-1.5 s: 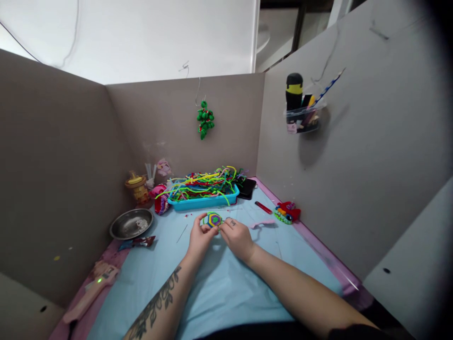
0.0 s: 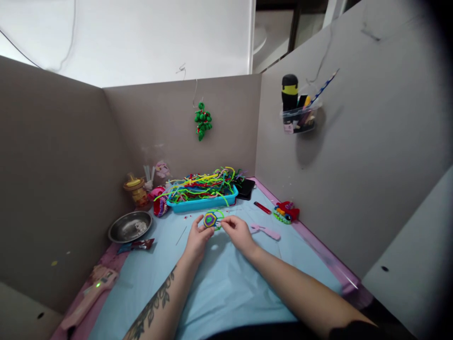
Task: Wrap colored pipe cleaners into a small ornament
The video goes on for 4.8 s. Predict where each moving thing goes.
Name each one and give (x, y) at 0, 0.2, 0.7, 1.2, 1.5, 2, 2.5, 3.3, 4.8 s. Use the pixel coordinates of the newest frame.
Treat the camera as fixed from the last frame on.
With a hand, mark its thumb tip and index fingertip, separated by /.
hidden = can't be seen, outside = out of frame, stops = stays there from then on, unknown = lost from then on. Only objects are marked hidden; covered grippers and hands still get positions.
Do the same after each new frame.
flat pink plastic piece: (273, 234) (271, 234) (266, 238) (268, 231) (269, 231) (268, 234) (269, 231) (269, 226) (265, 225)
right hand: (224, 222)/(222, 224) (224, 221)/(223, 225) (221, 225)/(227, 228) (222, 225)/(225, 231) (223, 225)/(225, 230) (222, 225)/(221, 226) (216, 231)/(219, 227) (222, 227)/(223, 230) (223, 226)/(220, 227)

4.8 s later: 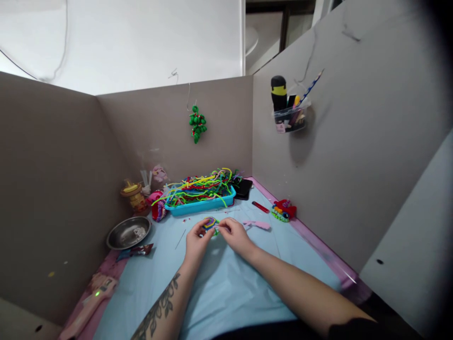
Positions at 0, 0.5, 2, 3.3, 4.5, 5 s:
multicolored pipe cleaner ornament: (210, 225) (210, 226) (213, 228) (212, 226) (210, 219) (203, 218)
pink pipe cleaner: (247, 224) (245, 228) (241, 216) (238, 215) (228, 216) (218, 223)
flat pink plastic piece: (262, 225) (260, 226) (251, 225) (248, 226) (246, 225) (243, 225)
left hand: (214, 229)/(210, 220) (213, 228)/(209, 222) (214, 229)/(211, 224) (214, 232)/(210, 225) (209, 225)/(201, 224) (206, 224)/(197, 224)
right hand: (221, 228)/(218, 229) (219, 233)/(215, 235) (221, 229)/(216, 229) (220, 227)/(220, 228) (217, 227)/(218, 227) (225, 218)/(222, 217)

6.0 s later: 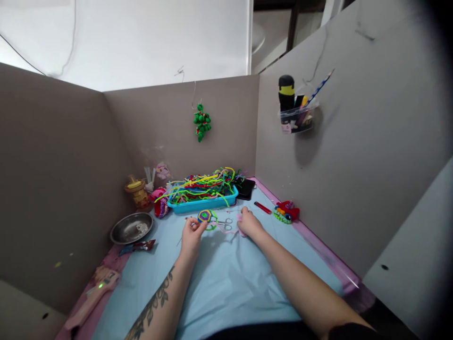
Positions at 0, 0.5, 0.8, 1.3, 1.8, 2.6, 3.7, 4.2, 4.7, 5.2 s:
multicolored pipe cleaner ornament: (205, 216) (201, 215) (193, 213) (186, 211) (210, 221) (183, 208) (202, 213) (203, 214) (210, 218) (211, 218)
pink pipe cleaner: (222, 231) (221, 235) (219, 225) (213, 220) (235, 216) (207, 222) (221, 217) (225, 219) (226, 222) (221, 221)
flat pink plastic piece: (241, 223) (239, 221) (242, 216) (239, 216) (243, 216) (249, 215) stops
left hand: (207, 221)/(198, 225) (203, 220)/(195, 223) (195, 217)/(188, 221) (189, 215)/(182, 220) (210, 229)/(199, 229) (186, 215)/(179, 221) (204, 221)/(195, 221) (205, 221)/(199, 214) (208, 223)/(207, 216) (207, 221)/(207, 216)
right hand: (242, 222)/(242, 213) (237, 213)/(240, 211) (241, 207)/(244, 207) (241, 208)/(245, 207) unknown

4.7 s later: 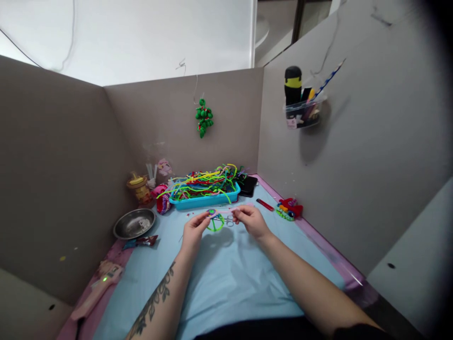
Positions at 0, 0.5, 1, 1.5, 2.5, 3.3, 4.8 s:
pink pipe cleaner: (228, 218) (223, 217) (222, 205) (229, 213) (236, 222) (205, 219) (212, 236)
left hand: (211, 219)/(209, 213) (209, 217)/(209, 213) (213, 220)/(211, 211) (211, 220)/(206, 211) (221, 231)/(221, 216) (222, 230)/(220, 214) (217, 222)/(210, 211)
right hand: (235, 212)/(232, 213) (228, 220)/(224, 221) (229, 217)/(226, 218) (227, 221)/(233, 215) (220, 237)/(211, 237) (230, 216)/(226, 216) (224, 222)/(220, 223)

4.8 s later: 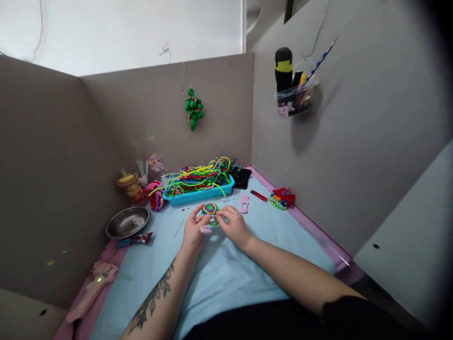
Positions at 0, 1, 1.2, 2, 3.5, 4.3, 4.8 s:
multicolored pipe cleaner ornament: (210, 210) (211, 210) (211, 209) (197, 208) (210, 210) (215, 207) (210, 208)
pink pipe cleaner: (206, 230) (221, 239) (222, 238) (222, 204) (224, 196) (222, 190) (218, 193)
left hand: (210, 216)/(203, 206) (212, 217)/(206, 206) (210, 216)/(204, 206) (199, 212)/(193, 207) (211, 217)/(204, 208) (206, 216)/(199, 207) (211, 218)/(208, 209)
right hand: (217, 215)/(214, 217) (214, 216)/(217, 221) (217, 215)/(218, 218) (231, 204)/(231, 198) (219, 209)/(222, 214) (223, 206)/(221, 210) (216, 211)/(219, 217)

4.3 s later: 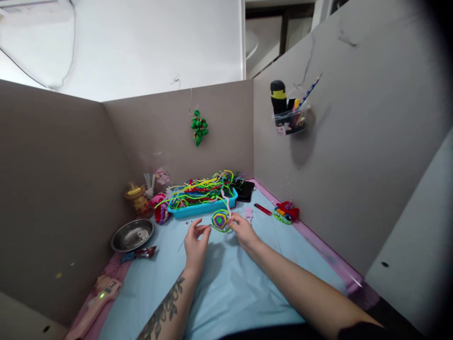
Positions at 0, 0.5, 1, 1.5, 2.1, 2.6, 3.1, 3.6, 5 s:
pink pipe cleaner: (226, 203) (223, 206) (236, 207) (238, 212) (238, 213) (233, 213) (228, 225) (225, 223) (224, 227)
left hand: (211, 229)/(204, 220) (216, 231)/(213, 223) (217, 232)/(216, 225) (212, 228)/(209, 221) stops
right hand: (227, 219)/(225, 223) (221, 224)/(224, 231) (237, 210)/(237, 211) (252, 200)/(253, 201) (254, 199)/(255, 201) (244, 215)/(240, 204) (242, 227)/(231, 226) (232, 218)/(230, 218) (228, 222)/(227, 219)

